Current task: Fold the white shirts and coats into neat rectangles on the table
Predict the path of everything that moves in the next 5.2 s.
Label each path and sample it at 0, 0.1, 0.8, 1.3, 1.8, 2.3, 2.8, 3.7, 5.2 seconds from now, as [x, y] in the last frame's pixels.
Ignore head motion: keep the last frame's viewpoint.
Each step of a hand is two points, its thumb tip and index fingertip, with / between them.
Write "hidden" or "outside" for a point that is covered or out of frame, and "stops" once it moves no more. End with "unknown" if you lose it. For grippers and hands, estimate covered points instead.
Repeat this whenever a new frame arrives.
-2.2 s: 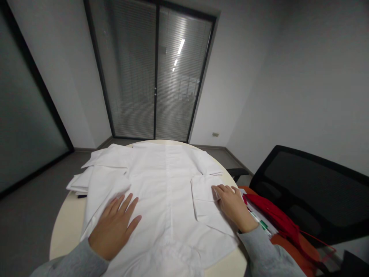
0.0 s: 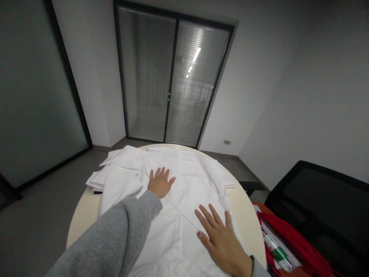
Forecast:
right hand: [200, 234]/[195, 212] [200, 235]/[196, 212] [208, 216]/[214, 199] [200, 206]/[203, 194] [201, 206]/[203, 193] [204, 206]/[206, 194] [204, 207]/[206, 193] [205, 207]/[206, 194] [205, 191]/[206, 183]

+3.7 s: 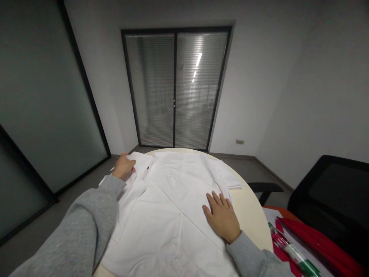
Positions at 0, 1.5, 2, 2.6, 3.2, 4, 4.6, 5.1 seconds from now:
left hand: [135, 160]/[129, 154] [127, 217]/[127, 215] [121, 240]/[119, 218] [139, 189]/[138, 192] [133, 193]/[127, 190] [104, 246]/[99, 223] [101, 246]/[113, 228] [128, 237]/[131, 214]
right hand: [206, 207]/[208, 195] [205, 191]/[208, 183] [204, 171]/[204, 159] [204, 180]/[206, 167] [205, 185]/[203, 177] [205, 183]/[210, 169] [205, 182]/[206, 181] [204, 182]/[207, 168]

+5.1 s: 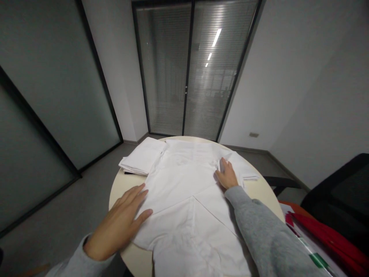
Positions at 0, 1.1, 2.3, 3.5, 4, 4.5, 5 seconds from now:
white hooded coat: [190, 196] [193, 201] [193, 201] [200, 190] [198, 192] stops
left hand: [149, 211]/[150, 193] [166, 216]/[167, 196] [171, 234]/[178, 211] [236, 158]/[236, 153] [224, 152]/[223, 151] [211, 149]/[208, 147] [205, 150]/[204, 146]
right hand: [218, 171]/[221, 158] [194, 186]/[192, 174] [212, 193]/[212, 179] [270, 244]/[273, 235] [253, 247]/[245, 232] [225, 242]/[221, 249] [223, 242]/[219, 251]

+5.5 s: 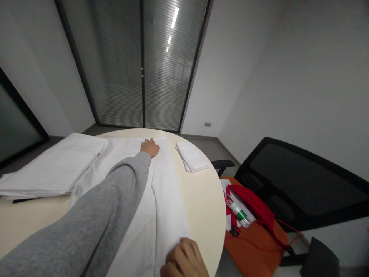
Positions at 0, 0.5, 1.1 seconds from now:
white hooded coat: [143, 202] [142, 210] [142, 210]
left hand: [158, 145]/[155, 142] [177, 155]/[177, 147] [175, 155]/[173, 147]
right hand: [163, 258]/[165, 268] [164, 245]/[167, 207] [156, 244]/[158, 209]

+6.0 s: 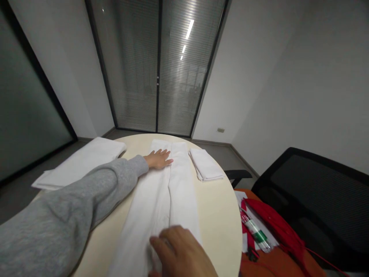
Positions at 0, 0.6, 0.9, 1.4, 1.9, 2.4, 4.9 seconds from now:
left hand: [172, 161]/[171, 153] [171, 170]/[171, 161] outside/[158, 254] outside outside outside [81, 272]/[109, 227]
right hand: outside/[147, 245] outside/[139, 228] [140, 262]/[138, 228] [167, 248]/[150, 236] outside outside [185, 256]/[189, 215]

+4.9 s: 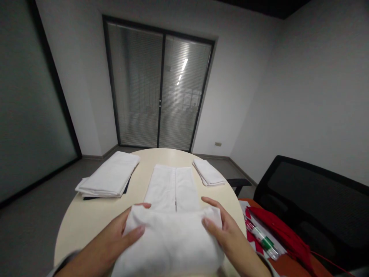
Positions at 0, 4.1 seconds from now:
white hooded coat: [171, 215] [174, 197]
left hand: [142, 228]/[150, 209] [163, 163]/[159, 160]
right hand: [205, 220]/[203, 201] [186, 170]/[184, 170]

